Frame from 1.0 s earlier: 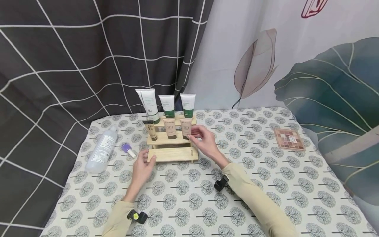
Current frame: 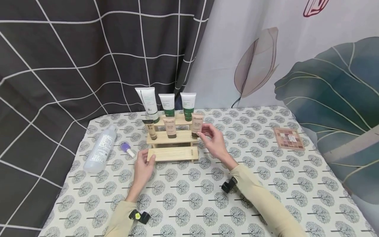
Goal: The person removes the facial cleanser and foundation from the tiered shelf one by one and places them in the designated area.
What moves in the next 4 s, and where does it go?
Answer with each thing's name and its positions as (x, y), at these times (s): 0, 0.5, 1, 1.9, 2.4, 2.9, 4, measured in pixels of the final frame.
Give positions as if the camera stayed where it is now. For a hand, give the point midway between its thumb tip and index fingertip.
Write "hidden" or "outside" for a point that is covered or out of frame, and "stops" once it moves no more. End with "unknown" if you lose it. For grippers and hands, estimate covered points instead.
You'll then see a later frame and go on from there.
beige BB cream tube with black cap: (197, 125) (211, 127) (226, 131) (246, 139) (255, 148) (256, 152) (257, 155)
right hand: (201, 131) (215, 133) (231, 138) (252, 147) (261, 156) (264, 159) (268, 158)

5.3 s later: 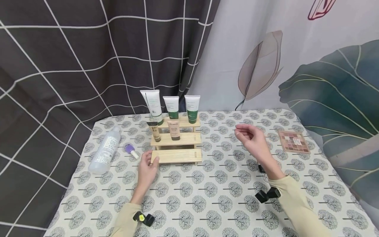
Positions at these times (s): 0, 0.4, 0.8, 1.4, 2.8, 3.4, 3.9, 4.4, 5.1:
beige BB cream tube with black cap: (174, 130) (174, 130) (174, 130) (174, 130) (181, 126) (192, 128) (204, 135) (221, 143) (241, 150)
right hand: (239, 131) (215, 128) (195, 130) (179, 135) (184, 133) (195, 137) (206, 143) (224, 150) (246, 159)

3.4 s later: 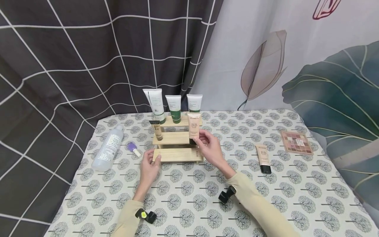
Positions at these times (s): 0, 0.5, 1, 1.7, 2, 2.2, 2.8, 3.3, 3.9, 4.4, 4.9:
beige BB cream tube with black cap: (194, 128) (205, 134) (223, 143) (243, 150) (247, 153) (248, 155) (249, 157) stops
right hand: (197, 137) (208, 143) (226, 150) (248, 159) (252, 162) (253, 164) (255, 165) (257, 161) (256, 161) (255, 144) (241, 135)

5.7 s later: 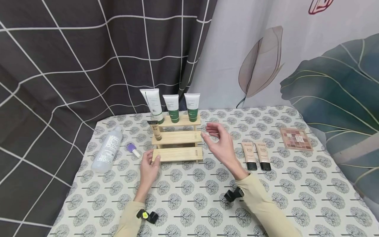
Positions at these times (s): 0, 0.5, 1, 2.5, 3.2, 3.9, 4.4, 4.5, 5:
small gold and black foundation tube: (156, 130) (156, 130) (156, 130) (160, 129) (171, 131) (200, 134) (214, 139) (217, 139) (228, 144)
right hand: (207, 130) (180, 136) (166, 138) (162, 136) (174, 140) (203, 145) (218, 149) (221, 150) (231, 156)

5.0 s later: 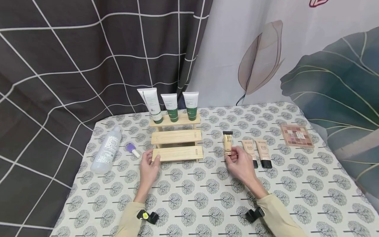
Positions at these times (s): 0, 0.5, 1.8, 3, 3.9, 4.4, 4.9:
small gold and black foundation tube: (228, 143) (229, 149) (230, 150) hidden (229, 153) stops
right hand: (231, 155) (233, 159) (235, 157) (210, 120) (195, 113) stops

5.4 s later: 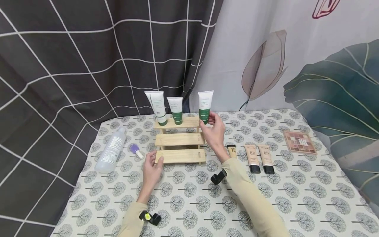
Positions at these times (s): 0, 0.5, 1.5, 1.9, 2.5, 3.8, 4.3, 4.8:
white and green facial cleanser tube: (205, 106) (216, 108) (244, 114) (255, 117) (262, 123) (258, 128) stops
right hand: (207, 117) (218, 119) (247, 126) (257, 128) (266, 135) (265, 137) (265, 135) (265, 126)

